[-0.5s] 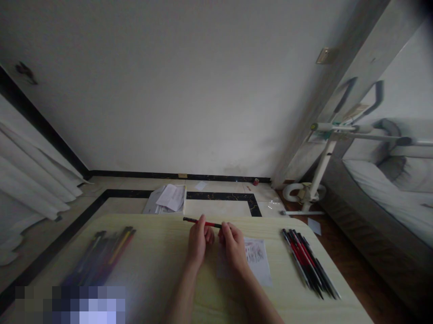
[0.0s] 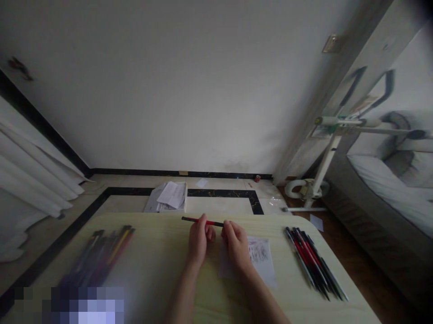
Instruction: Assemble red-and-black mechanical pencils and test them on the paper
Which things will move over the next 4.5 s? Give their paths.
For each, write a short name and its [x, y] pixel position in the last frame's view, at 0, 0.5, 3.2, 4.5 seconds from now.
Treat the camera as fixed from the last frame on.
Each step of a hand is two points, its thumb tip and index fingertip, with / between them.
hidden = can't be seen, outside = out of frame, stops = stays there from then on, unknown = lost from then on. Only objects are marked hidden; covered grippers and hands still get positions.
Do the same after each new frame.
red-and-black mechanical pencil: [205, 222] [203, 222] [198, 222] [171, 230]
left hand: [206, 216]/[207, 234] [203, 215]/[202, 231] [195, 213]/[197, 227] [172, 220]/[177, 236]

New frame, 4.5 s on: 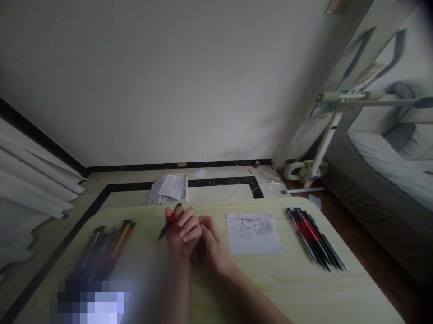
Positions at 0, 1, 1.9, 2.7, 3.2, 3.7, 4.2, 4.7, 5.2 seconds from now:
red-and-black mechanical pencil: [170, 221] [175, 210] [177, 214] [178, 210] [180, 209] [179, 209] [176, 207] stops
left hand: [170, 210]/[177, 226] [175, 205]/[179, 215] [176, 206]/[181, 218] [177, 204]/[181, 213] [180, 203]/[183, 212] [180, 203]/[183, 212] [176, 204]/[179, 213] stops

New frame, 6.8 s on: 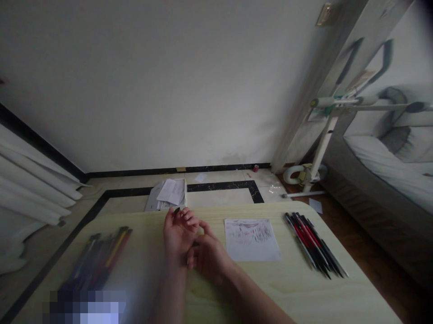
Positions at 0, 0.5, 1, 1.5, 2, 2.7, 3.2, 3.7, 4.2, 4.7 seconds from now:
left hand: [175, 210]/[178, 218] [176, 211]/[180, 215] [180, 210]/[184, 216] [180, 210]/[184, 215] [180, 210]/[187, 212] [181, 209]/[184, 217] stops

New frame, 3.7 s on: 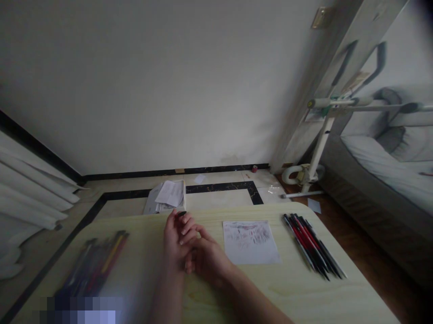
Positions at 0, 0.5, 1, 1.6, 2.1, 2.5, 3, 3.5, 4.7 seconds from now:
right hand: [191, 243]/[190, 232] [190, 243]/[189, 233] [190, 243]/[189, 233] [191, 243]/[190, 233] [191, 239]/[190, 234] [196, 231]/[192, 235] [197, 231]/[193, 235] [199, 226]/[185, 231] [196, 232]/[193, 235]

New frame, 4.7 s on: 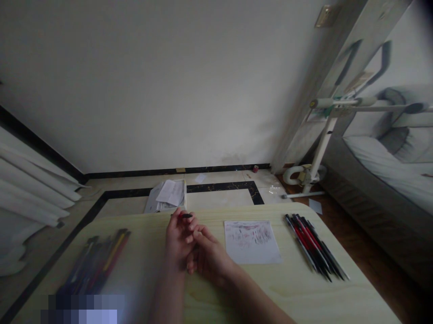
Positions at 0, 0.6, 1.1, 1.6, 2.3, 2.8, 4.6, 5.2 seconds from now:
red-and-black mechanical pencil: [183, 215] [181, 215] [195, 219] [193, 218] [192, 218] [192, 219] [191, 217] [195, 212]
left hand: [183, 211]/[187, 217] [180, 210]/[184, 216] [196, 211]/[198, 221] [191, 210]/[195, 225] [189, 209]/[195, 224] [188, 209]/[194, 223] unknown
right hand: [197, 232]/[194, 234] [199, 232]/[194, 232] [213, 224]/[214, 238] [212, 224]/[210, 243] [208, 229]/[208, 245] [206, 231]/[201, 240] [207, 229]/[206, 246] [212, 225]/[209, 235]

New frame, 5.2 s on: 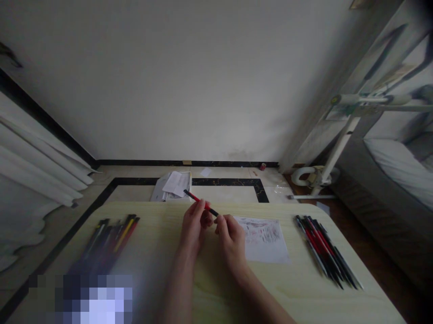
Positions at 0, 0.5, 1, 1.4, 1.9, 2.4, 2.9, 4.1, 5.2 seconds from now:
left hand: [205, 203]/[208, 206] [213, 207]/[216, 207] [209, 204]/[210, 204] [210, 205]/[214, 204] [209, 205]/[214, 205] [206, 203]/[208, 203] [202, 203]/[204, 206] [203, 203]/[206, 206] [205, 203]/[208, 206]
right hand: [220, 219]/[216, 228] [234, 211]/[229, 225] [226, 215]/[225, 219] [230, 213]/[227, 223] [226, 214]/[224, 231] [222, 218]/[219, 226] [216, 222]/[215, 231] [217, 220]/[216, 230] [220, 219]/[221, 232]

